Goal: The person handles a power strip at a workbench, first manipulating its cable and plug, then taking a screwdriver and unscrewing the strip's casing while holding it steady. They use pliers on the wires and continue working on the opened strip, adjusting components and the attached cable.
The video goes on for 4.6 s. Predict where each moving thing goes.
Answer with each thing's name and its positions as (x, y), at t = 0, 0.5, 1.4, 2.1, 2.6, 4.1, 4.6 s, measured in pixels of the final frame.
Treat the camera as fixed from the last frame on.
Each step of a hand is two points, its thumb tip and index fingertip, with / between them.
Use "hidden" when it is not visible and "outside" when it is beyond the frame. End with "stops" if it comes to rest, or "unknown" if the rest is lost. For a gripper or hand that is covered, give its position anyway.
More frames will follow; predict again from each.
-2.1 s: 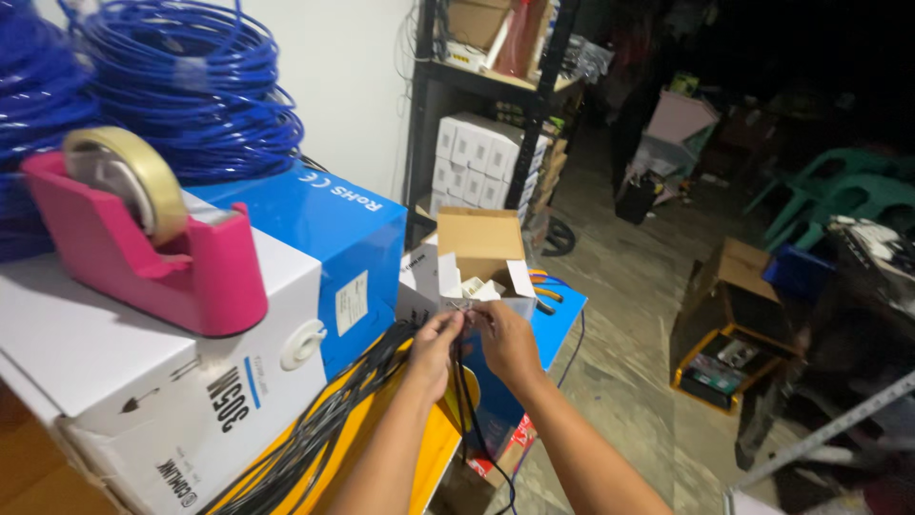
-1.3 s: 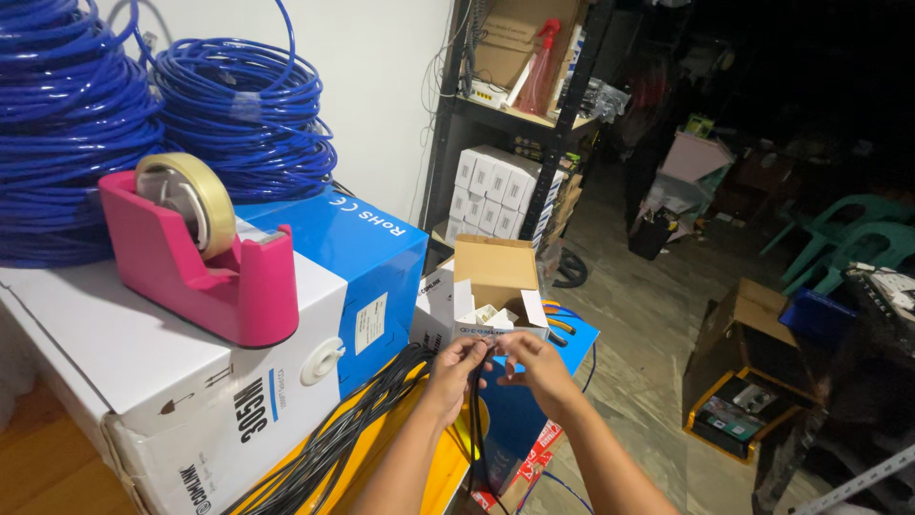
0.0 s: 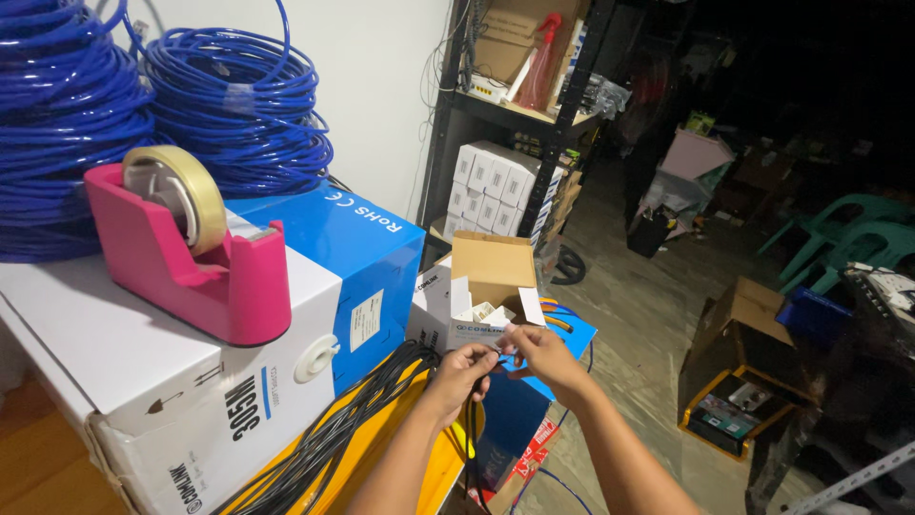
black power cable: (470, 421) (460, 430) (438, 428) (419, 413) (404, 420) (410, 401) (394, 415)
small open white cardboard box: (495, 298) (495, 298) (495, 298) (495, 298) (495, 298) (495, 298) (425, 288)
left hand: (495, 357)/(498, 360) (486, 365)/(491, 375) (459, 364)/(465, 367) (444, 356)/(449, 361) (430, 363)/(433, 366) (407, 334)/(417, 337) (389, 335)/(395, 339)
right hand: (505, 335)/(503, 351) (505, 338)/(500, 347) (471, 361)/(477, 358) (461, 337)/(467, 350) (444, 347)/(446, 357) (430, 347)/(436, 334) (443, 302)/(440, 297)

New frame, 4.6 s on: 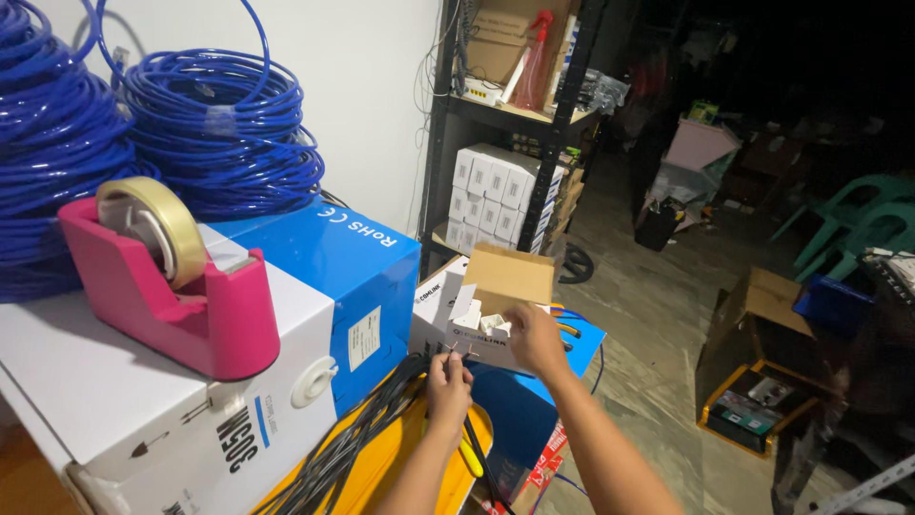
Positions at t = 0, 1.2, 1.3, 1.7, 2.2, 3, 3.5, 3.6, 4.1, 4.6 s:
black power cable: (473, 441) (439, 422) (438, 423) (434, 430) (434, 428) (438, 430) (439, 445) (438, 444) (446, 447) (448, 441)
white power strip faceplate: hidden (468, 322) (469, 321) (479, 318) (474, 300) (471, 305) (443, 341) (442, 340) (564, 350) (530, 350)
small open white cardboard box: (502, 308) (476, 309) stops
left hand: (458, 356)/(463, 360) (433, 357)/(433, 346) (430, 357)/(430, 346) (424, 360)/(426, 350) (427, 362)/(427, 351) (433, 357)/(435, 356) (434, 358)/(436, 359) (438, 361)/(442, 358) (453, 363)/(455, 369) (450, 360)/(451, 355)
right hand: (512, 318)/(507, 312) (470, 317)/(480, 309) (475, 313)/(480, 308) (502, 297)/(506, 294) (489, 287)/(495, 287) (468, 300)/(466, 298) (433, 391)/(426, 373) (428, 396)/(434, 372) (558, 346)/(559, 345) (528, 345)/(526, 342)

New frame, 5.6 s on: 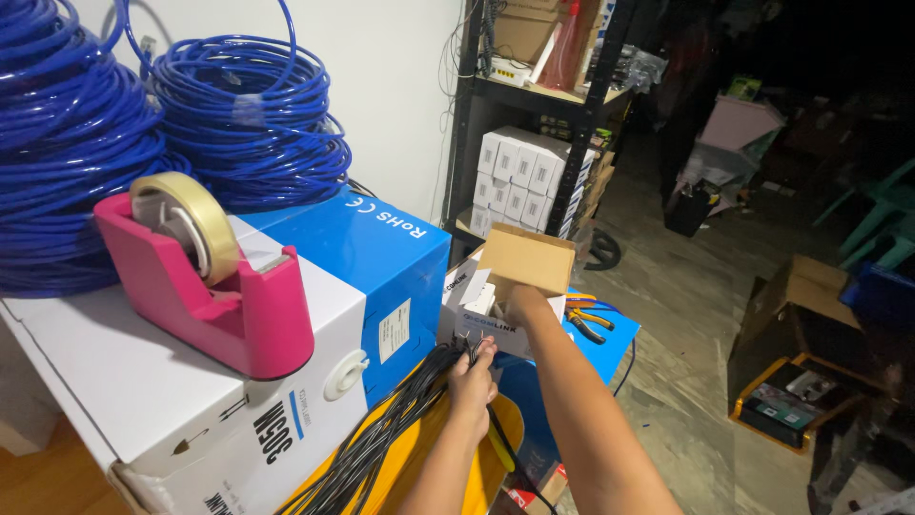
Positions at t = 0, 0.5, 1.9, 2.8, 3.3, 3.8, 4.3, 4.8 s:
black power cable: (495, 423) (492, 412) (507, 427) (519, 409) (522, 408) (523, 405) (531, 418) (537, 412)
white power strip base with brass contacts: hidden (511, 266) (516, 337) (513, 328) (520, 330) (515, 325) (542, 328) (542, 316)
left hand: (491, 351)/(493, 342) (480, 333)/(483, 332) (496, 336)/(507, 341) (491, 321)/(517, 329) (498, 321)/(523, 333) (498, 319)/(519, 329) (552, 336)/(534, 325) (560, 335)/(536, 324)
right hand: (504, 314)/(511, 309) (501, 279)/(522, 253) (548, 295)/(541, 300) (587, 318)/(598, 311) (591, 328)/(612, 316) (600, 311)/(602, 305) (540, 309)/(527, 306) (549, 305)/(518, 300)

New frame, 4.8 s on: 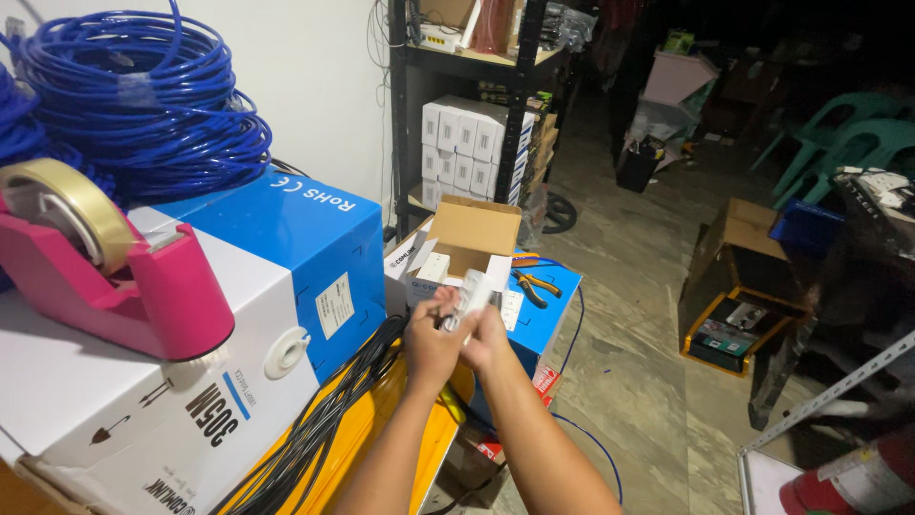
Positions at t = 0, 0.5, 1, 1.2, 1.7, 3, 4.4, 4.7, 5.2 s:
black power cable: (462, 405) (461, 396) (455, 391) (454, 389) (452, 384) (450, 376) (442, 366) (443, 364) (446, 371)
white power strip base with brass contacts: (467, 300) (465, 301) (450, 302) (449, 306) (440, 298) (442, 293) (439, 289) (437, 286) (431, 289)
yellow and black cutting pliers: (533, 288) (533, 288) (533, 288) (533, 288) (533, 288) (533, 288) (522, 272) (529, 277) (482, 324)
left hand: (481, 321)/(458, 311) (461, 304)/(459, 306) (430, 296)/(445, 311) (428, 298)/(446, 311) (419, 292)/(443, 302) (423, 287)/(446, 292) (423, 284)/(440, 294) (420, 283)/(437, 291) (412, 283)/(433, 292)
right hand: (478, 287)/(446, 285) (470, 288)/(448, 283) (480, 303)/(457, 295) (481, 305)/(455, 297) (480, 296)/(457, 305) (515, 307)/(514, 304) (514, 287)/(532, 277) (526, 265)/(523, 276) (496, 309)/(464, 312)

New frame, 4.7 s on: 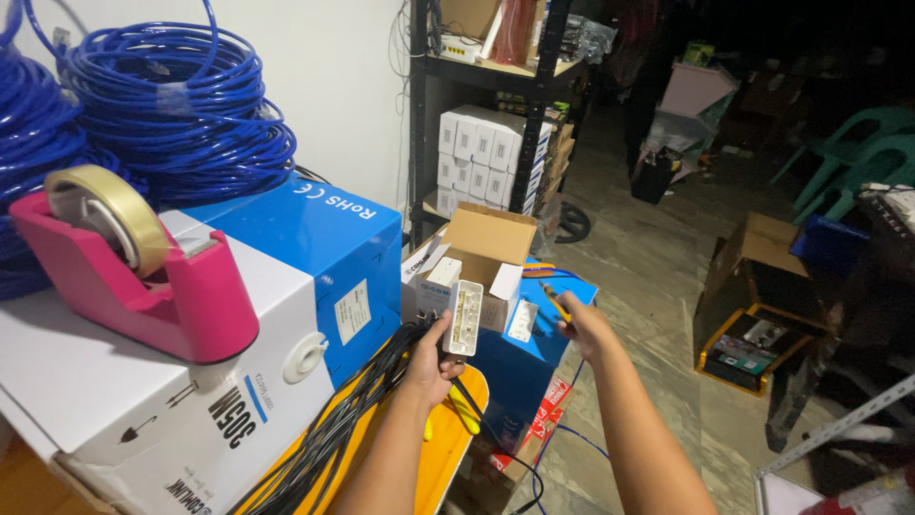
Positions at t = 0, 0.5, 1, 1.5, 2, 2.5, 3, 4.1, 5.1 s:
black power cable: (470, 403) (473, 411) (472, 407) (467, 412) (473, 422) (473, 422) (454, 384) outside outside
white power strip base with brass contacts: (465, 318) (458, 320) (457, 324) (483, 338) (467, 334) (458, 335) (449, 329) (475, 342) (484, 352)
yellow and black cutting pliers: (559, 306) (515, 363) (503, 377) (532, 337) (484, 376) (482, 378) (478, 410) (480, 418) (485, 411)
left hand: (447, 314)/(464, 323) (438, 314)/(459, 324) (439, 316)/(461, 322) (452, 322)/(478, 337) (443, 319)/(471, 333) (438, 319)/(470, 338) (421, 308)/(455, 307) (459, 322)/(473, 320) (476, 320)/(492, 329)
right hand: (556, 293)/(552, 304) (530, 348)/(495, 349) (511, 352)/(490, 368) (511, 335)/(515, 329) (480, 356)/(465, 360) (483, 356)/(469, 361) (486, 388)/(463, 405) (475, 400)/(467, 423) (484, 402)/(481, 428)

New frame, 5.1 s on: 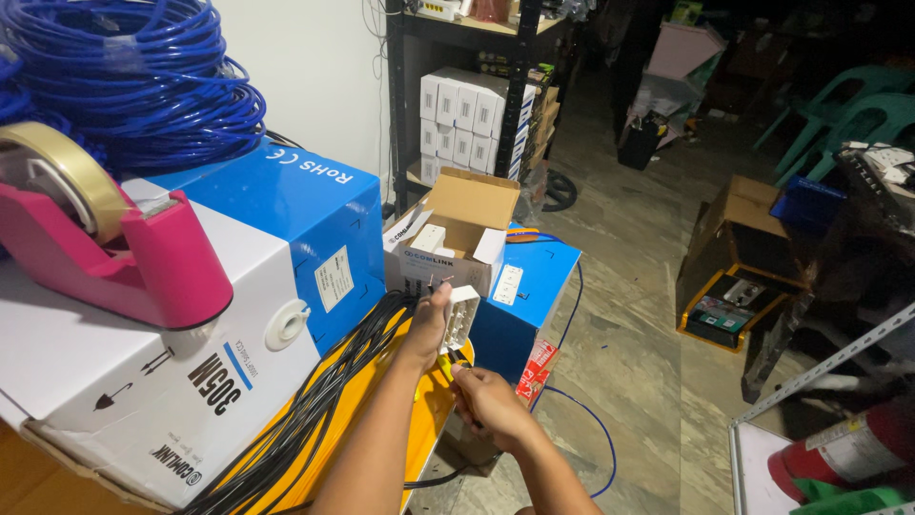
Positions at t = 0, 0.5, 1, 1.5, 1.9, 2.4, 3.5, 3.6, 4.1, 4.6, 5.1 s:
black power cable: (439, 481) (439, 486) (440, 486) (443, 485) (445, 481) (446, 484) (457, 497) stops
white power strip base with brass contacts: (457, 319) (438, 314) (452, 318) (457, 316) (460, 315) (467, 320) (444, 322) (447, 323) (463, 328) (461, 327) (446, 325)
yellow and black cutting pliers: (457, 375) (463, 376) (466, 377) (470, 375) (473, 370) (475, 370) (481, 392) (481, 393) (487, 392) (489, 391) (478, 400)
left hand: (448, 288)/(466, 297) (406, 276)/(444, 288) (432, 282)/(462, 294) (436, 283)/(462, 294) (436, 280)/(465, 291) (448, 288)/(470, 298) (404, 285)/(449, 297) (406, 285)/(452, 298) (430, 287)/(472, 305) (423, 290)/(464, 299) (404, 289)/(450, 299)
right hand: (457, 367)/(455, 391) (453, 376)/(460, 390) (455, 383)/(456, 400) (463, 381)/(471, 401) (469, 374)/(477, 390) (469, 372)/(483, 395) (470, 399)/(466, 406) (470, 399)/(465, 406) (472, 397)/(474, 414) (469, 391)/(476, 412) (474, 390)/(457, 399)

